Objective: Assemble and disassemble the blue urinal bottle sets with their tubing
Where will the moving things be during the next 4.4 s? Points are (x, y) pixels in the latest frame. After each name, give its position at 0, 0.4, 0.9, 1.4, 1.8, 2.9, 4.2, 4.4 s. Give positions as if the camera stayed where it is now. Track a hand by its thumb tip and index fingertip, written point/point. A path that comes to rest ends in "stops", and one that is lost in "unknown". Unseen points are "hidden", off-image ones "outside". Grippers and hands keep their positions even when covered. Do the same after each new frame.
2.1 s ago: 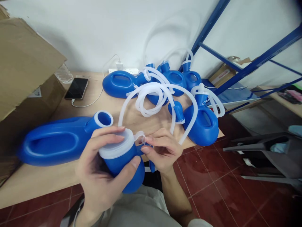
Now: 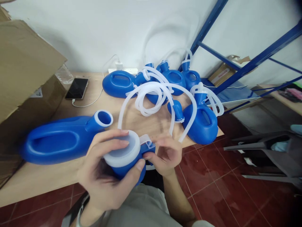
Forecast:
small blue urinal cup with white lid: (128, 161) (135, 144) (145, 133) (142, 126) (142, 121) stops
long translucent white tube with cap: (194, 115) (194, 115) (194, 115) (194, 115) (194, 115) (187, 106) (172, 113) (168, 115)
left hand: (135, 153)/(129, 145) (139, 132)/(131, 124) (122, 136)/(123, 133) (134, 151)/(133, 142) (131, 148)/(127, 152) (138, 156)/(135, 145) (130, 147)/(132, 132) (97, 143)/(83, 123)
right hand: (144, 155)/(152, 141) (150, 138)/(150, 123) (152, 122)/(148, 117) (150, 122)/(148, 113) (174, 119)/(179, 110) (131, 88)/(135, 85) unknown

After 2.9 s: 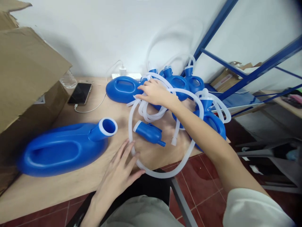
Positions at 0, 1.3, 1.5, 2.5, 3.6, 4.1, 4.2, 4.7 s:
long translucent white tube with cap: (201, 119) (191, 124) hidden (181, 180) (168, 178) (169, 187) (170, 188) (170, 197)
large blue urinal bottle with handle: (64, 149) (64, 149) (64, 149) (57, 147) (57, 151) (59, 149) (60, 149) (58, 152)
left hand: (143, 167)/(139, 154) (135, 158)/(138, 143) (101, 155)/(88, 136) (113, 134)/(102, 115) (112, 134)/(92, 111) (112, 131)/(95, 111) (113, 130)/(90, 108) (112, 131)/(98, 112)

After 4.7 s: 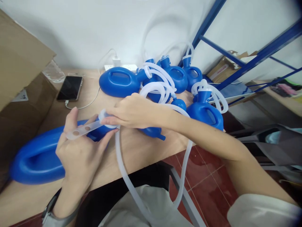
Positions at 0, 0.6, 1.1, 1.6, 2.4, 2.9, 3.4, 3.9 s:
long translucent white tube with cap: (180, 194) (175, 200) (175, 196) (177, 198) (177, 206) (177, 204) stops
large blue urinal bottle with handle: (51, 154) (53, 150) (53, 150) (54, 151) (80, 152) (76, 154) (74, 156) (73, 153)
left hand: (110, 127)/(93, 108) (117, 126)/(97, 113) (114, 126)/(96, 111) (115, 125)/(96, 109) (83, 136)/(89, 133) (84, 126)/(86, 124) (81, 125)/(84, 124) (81, 122)/(80, 121)
right hand: (102, 120)/(111, 117) (108, 69)/(127, 110) (103, 120)/(108, 120) (113, 117)/(120, 117) (106, 130)/(104, 125) (86, 131)/(100, 126) (88, 126)/(103, 126) (83, 129)/(101, 128)

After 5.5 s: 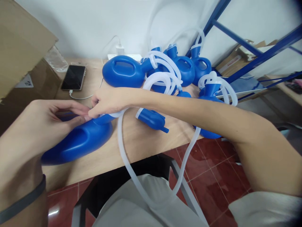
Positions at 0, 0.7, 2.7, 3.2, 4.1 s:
long translucent white tube with cap: (176, 190) (174, 189) (181, 193) (182, 187) (174, 178)
large blue urinal bottle with handle: hidden (78, 142) (68, 131) stops
left hand: (86, 116)/(83, 111) (86, 115)/(84, 114) (87, 111)/(83, 108) (117, 144)/(123, 137) (132, 108)/(132, 97)

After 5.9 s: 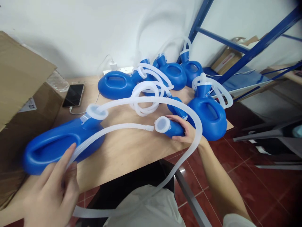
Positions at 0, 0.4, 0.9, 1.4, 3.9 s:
small blue urinal cup with white lid: (171, 127) (165, 129) (162, 125) (161, 124) (166, 116)
long translucent white tube with cap: (164, 183) (162, 181) (161, 180) (162, 179) (171, 181)
left hand: (74, 167)/(76, 146) (89, 166)/(92, 148) (78, 168)/(78, 150) (75, 169)/(74, 151) (81, 175)/(78, 162)
right hand: (170, 138)/(165, 116) (165, 138)/(158, 119) (161, 131)/(152, 118) (160, 131)/(152, 118) (171, 115)/(170, 108)

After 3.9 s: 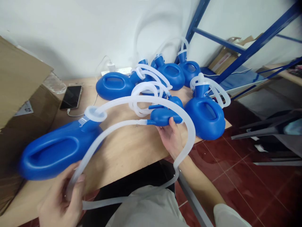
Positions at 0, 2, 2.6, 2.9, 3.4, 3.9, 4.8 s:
small blue urinal cup with white lid: (165, 117) hidden (170, 120) (171, 120) (171, 122) (171, 123) (168, 127)
long translucent white tube with cap: (172, 182) (177, 180) (178, 180) (181, 181) (183, 184) (184, 185) (182, 182)
left hand: (81, 179)/(77, 166) (121, 141)/(120, 146) (126, 141)/(130, 130) (137, 137)/(133, 136) (141, 140)/(132, 146) (140, 143)/(128, 149) (146, 145)/(143, 144)

